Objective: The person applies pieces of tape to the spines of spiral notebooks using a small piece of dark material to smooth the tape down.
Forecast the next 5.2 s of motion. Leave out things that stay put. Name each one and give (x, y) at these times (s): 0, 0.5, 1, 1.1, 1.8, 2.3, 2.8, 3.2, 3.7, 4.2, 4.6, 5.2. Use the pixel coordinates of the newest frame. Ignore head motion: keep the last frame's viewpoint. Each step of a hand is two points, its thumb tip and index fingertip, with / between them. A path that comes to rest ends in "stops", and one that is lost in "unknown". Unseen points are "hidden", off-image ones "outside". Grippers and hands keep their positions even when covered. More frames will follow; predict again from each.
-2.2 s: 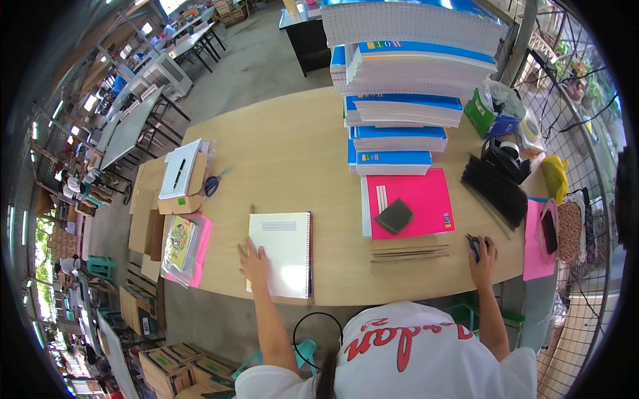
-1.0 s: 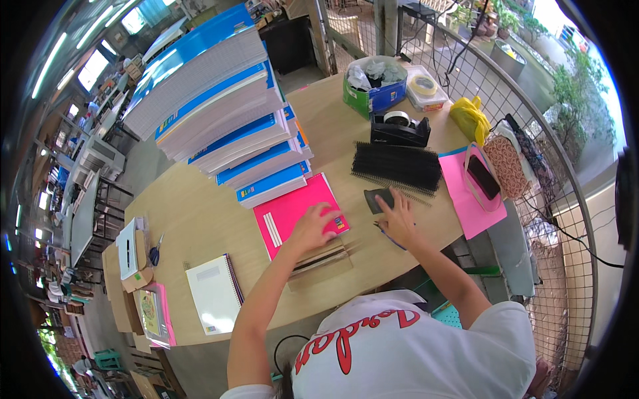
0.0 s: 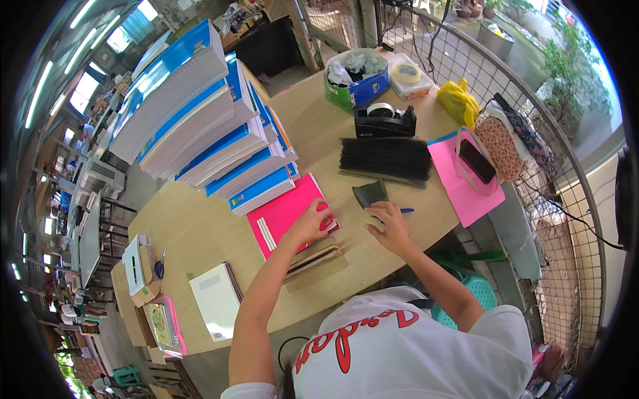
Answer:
pink notebook: (290, 216) (289, 216) (282, 214) (272, 220) (242, 282) (294, 264) (286, 275) (285, 277) (285, 271) (285, 271) (282, 276) (290, 281)
black spiral binding coil: hidden hidden hidden hidden hidden hidden hidden hidden (378, 191) (367, 207) (356, 226) (358, 241)
left hand: (325, 233)/(334, 214) (299, 230)/(290, 209) (258, 230)/(254, 225) (260, 240)/(254, 232) (238, 286)/(233, 284) (284, 290)/(271, 274) (321, 254)/(319, 243) (324, 253)/(321, 246) (270, 297)/(234, 295) (255, 313)/(220, 294) (325, 251)/(320, 246) (333, 267)/(331, 265)
right hand: (367, 229)/(368, 208) (312, 208)/(311, 203) (320, 207)/(316, 201) (310, 212)/(309, 204) (275, 277)/(271, 269) (331, 262)/(327, 248) (357, 178)/(358, 173) (361, 177)/(360, 171) (364, 195)/(362, 181) (359, 209)/(355, 204) (352, 233)/(340, 227) (353, 254)/(343, 253)

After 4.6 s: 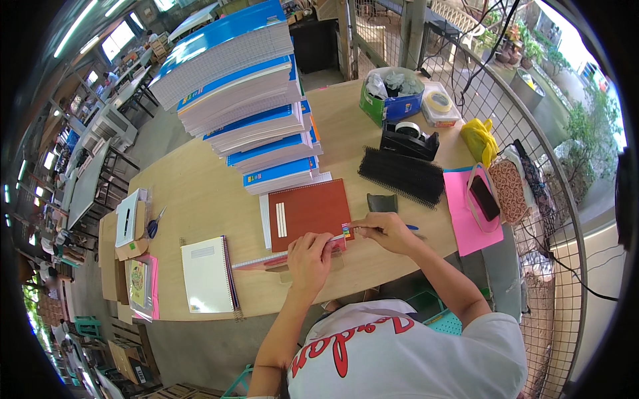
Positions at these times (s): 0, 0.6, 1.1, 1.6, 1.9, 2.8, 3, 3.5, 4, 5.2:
small dark gray pad: (382, 203) (382, 203) (382, 203) (382, 203) (377, 205) (348, 230) (347, 230) (347, 222) (343, 213) (351, 224)
black spiral binding coil: (367, 227) (367, 241) (381, 231) (362, 241) (372, 242) (370, 233) (370, 234) (369, 229) (369, 232) (366, 236)
left hand: (332, 243)/(330, 237) (335, 261)/(335, 258) (335, 261)/(337, 255) (333, 252)/(333, 244) (349, 258)/(349, 249) (336, 253)/(329, 247) (337, 253)/(325, 242) (336, 255)/(324, 238) (338, 250)/(324, 235) (330, 252)/(324, 247)
right hand: (362, 233)/(352, 224) (358, 253)/(350, 249) (359, 256)/(349, 249) (347, 253)/(345, 240) (372, 199)/(387, 195) (360, 235)/(342, 233) (358, 236)/(340, 235) (353, 233)/(343, 217) (352, 214)/(342, 213) (358, 231)/(345, 220)

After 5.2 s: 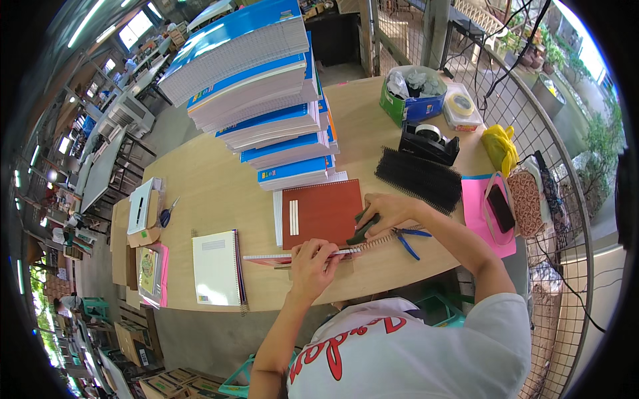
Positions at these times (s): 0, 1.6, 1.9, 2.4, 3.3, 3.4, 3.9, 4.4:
pink notebook: (292, 258) (295, 263) (299, 262) (293, 263) (303, 261) (305, 260) (308, 262) (315, 258)
small dark gray pad: (363, 229) (372, 208) (378, 207) (355, 236) (328, 243) (328, 229) (310, 252) (298, 239)
black spiral binding coil: (377, 242) (397, 242) (386, 247) (376, 250) (354, 254) (347, 251) (338, 255) (326, 253)
left hand: (340, 257)/(335, 252) (344, 259)/(340, 253) (353, 258)/(348, 252) (338, 260)/(330, 256) (336, 259)/(309, 239) (317, 260)/(296, 247) (304, 261)/(289, 258) (287, 264)/(268, 260)
right hand: (370, 237)/(358, 224) (357, 256)/(348, 238) (382, 214)/(367, 193) (363, 249)/(353, 244) (338, 247)/(331, 240) (334, 246)/(328, 240) (314, 249)/(309, 246) (302, 244)/(294, 244)

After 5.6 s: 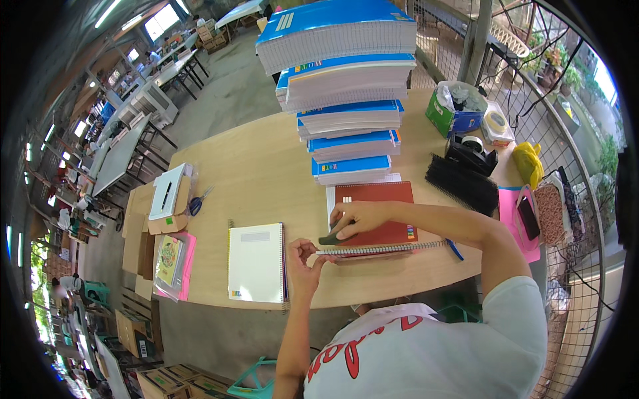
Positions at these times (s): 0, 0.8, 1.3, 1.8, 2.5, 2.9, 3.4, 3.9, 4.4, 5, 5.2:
pink notebook: (367, 253) (373, 250) (374, 246) (375, 248) (377, 247) (380, 247) (381, 239) (249, 251) (256, 259) stops
small dark gray pad: (333, 235) (393, 212) (393, 212) (393, 212) (393, 212) (393, 212) (393, 212) (393, 212) (393, 212) (407, 202) (434, 203)
blue-handled pliers: (453, 248) (452, 240) (431, 218) (443, 217) (309, 220) (319, 244) (371, 183) (444, 232) (457, 233) stops
black spiral binding coil: (379, 249) (381, 243) (380, 238) (382, 241) (383, 240) (387, 237) (384, 226) (281, 264) (283, 257) stops
left hand: (329, 255)/(311, 243) (326, 255)/(325, 248) (323, 251)/(322, 245) (329, 252)/(326, 244) (331, 250)/(327, 241) (331, 247)/(327, 239) (364, 243)/(365, 224) (211, 250)/(209, 240) (229, 268)/(226, 261) (338, 220)/(322, 208) (345, 214)/(335, 198)
right hand: (340, 238)/(331, 241) (449, 249)/(455, 230) (436, 234)/(442, 216) (438, 220)/(441, 205) (326, 240)/(324, 237) (331, 246)/(332, 238) (375, 202)/(372, 177) (444, 236)/(449, 225) (428, 231)/(429, 217) (400, 224)/(401, 190) (432, 218)/(440, 189)

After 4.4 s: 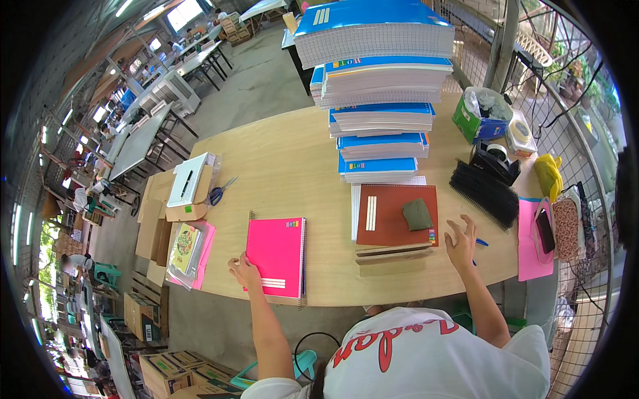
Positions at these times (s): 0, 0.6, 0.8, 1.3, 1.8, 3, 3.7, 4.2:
brown notebook: (396, 214) (394, 212) (395, 211) (391, 205) (391, 205) (391, 205) (395, 209) (399, 200)
small dark gray pad: (416, 214) (431, 206) (456, 209) (466, 212) stops
slotted cardboard notebook stand: (393, 258) (393, 258) (393, 258) (421, 258) (417, 257) (411, 260) stops
left hand: (247, 259)/(245, 252) (361, 219)/(346, 206) (369, 213)/(360, 196) (413, 240)/(433, 224) (415, 239)/(430, 227) (415, 237)/(428, 224) (405, 224)/(405, 196) (368, 210)/(364, 200)
right hand: (449, 237)/(452, 222) (422, 228)/(426, 194) (454, 224)/(464, 196) (440, 268)/(442, 253) (441, 272)/(445, 247) (450, 266)/(456, 242) (414, 202)/(413, 205) (432, 208)/(432, 202)

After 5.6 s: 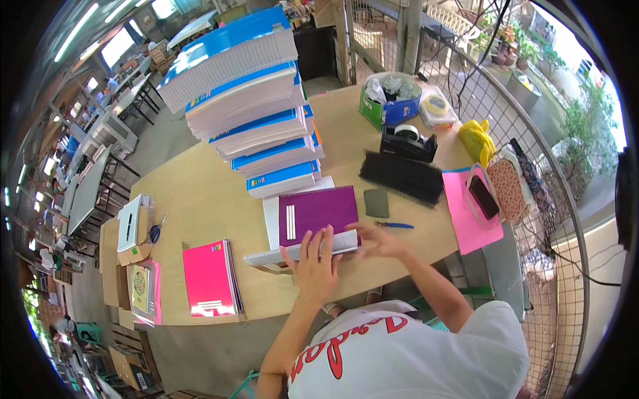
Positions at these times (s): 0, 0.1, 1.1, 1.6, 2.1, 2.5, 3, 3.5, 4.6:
brown notebook: (300, 253) (301, 252) (306, 257) (309, 268) (307, 265) (306, 260) (299, 260) stops
small dark gray pad: (376, 202) (376, 202) (376, 202) (376, 202) (376, 202) (376, 202) (376, 202) (379, 201) (359, 235)
black spiral binding coil: hidden hidden (397, 222) (403, 238) (405, 232) (409, 236) (386, 245) (409, 246) (398, 242)
left hand: (329, 261)/(320, 238) (335, 256)/(332, 233) (361, 244)/(354, 238) (351, 275)/(360, 263) (353, 261)/(356, 254) (351, 252)/(352, 246) (358, 251)/(356, 245) (365, 242)/(362, 238) (346, 253)/(339, 246)
right hand: (352, 255)/(347, 236) (368, 236)/(365, 220) (392, 221)/(382, 212) (378, 258)/(370, 255) (374, 260)/(367, 251) (366, 252)/(362, 239) (373, 232)/(366, 214) (391, 213)/(374, 198) (366, 236)/(351, 229)

